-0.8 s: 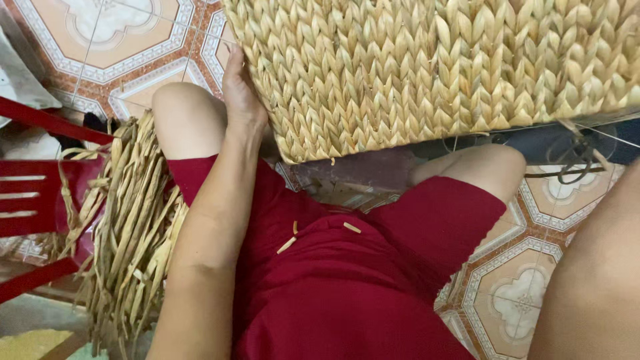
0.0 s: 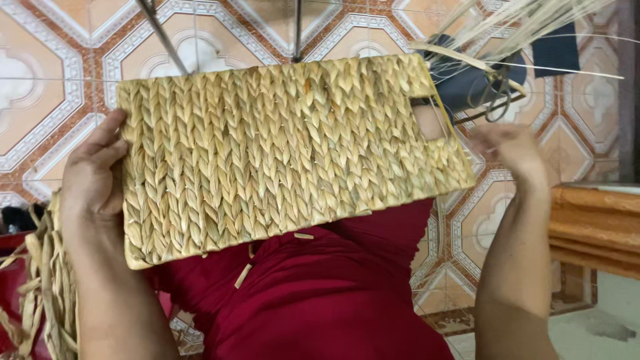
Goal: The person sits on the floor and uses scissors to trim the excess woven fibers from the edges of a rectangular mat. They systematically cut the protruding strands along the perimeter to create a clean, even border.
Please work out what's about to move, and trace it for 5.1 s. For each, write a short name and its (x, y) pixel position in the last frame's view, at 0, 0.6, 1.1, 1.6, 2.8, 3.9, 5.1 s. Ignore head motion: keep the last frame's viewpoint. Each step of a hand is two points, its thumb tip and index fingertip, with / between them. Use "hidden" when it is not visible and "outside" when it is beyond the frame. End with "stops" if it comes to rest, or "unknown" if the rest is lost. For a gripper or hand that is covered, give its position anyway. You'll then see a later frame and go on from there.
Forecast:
rectangular woven fiber mat: (285, 155) (296, 136) (284, 130) (245, 161) (251, 148) (274, 152) (283, 144)
metal scissors: (498, 93) (414, 146) (315, 208) (237, 227) (217, 257) (304, 223) (300, 235)
left hand: (121, 145)/(122, 115) (136, 117)/(135, 88) (132, 107)/(137, 101) (167, 239)/(171, 256) (194, 246)/(210, 246) (239, 226)/(242, 220) (231, 217)/(228, 209)

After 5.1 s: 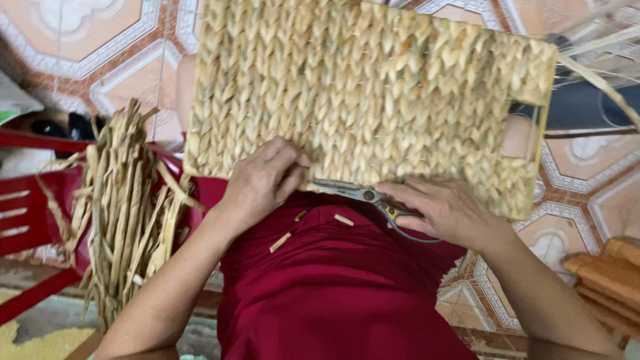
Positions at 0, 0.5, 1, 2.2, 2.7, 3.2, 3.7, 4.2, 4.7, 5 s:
rectangular woven fiber mat: (370, 105) (350, 108) (345, 99) (371, 101) (367, 102) (371, 101) (369, 98) (358, 98) (358, 97) (353, 102)
metal scissors: (380, 201) outside outside (475, 240) (476, 234) (467, 222) (460, 222) (444, 216) (544, 223) (618, 173)
left hand: (300, 169)/(300, 160) (241, 113)/(204, 81) (182, 71)/(172, 59) (381, 215)/(393, 212) (385, 213)/(392, 211) (385, 211)/(392, 209) (383, 211)/(388, 209) (376, 213)/(384, 210) (376, 219)/(389, 212) (377, 219)/(389, 206)
right hand: (397, 223)/(378, 182) (628, 157)/outside outside (469, 268)/(444, 228) (467, 255)/(447, 221) (461, 244)/(450, 214) (448, 237)/(437, 215) (433, 237)/(421, 209) (526, 242)/(494, 202) (603, 168)/(600, 157)

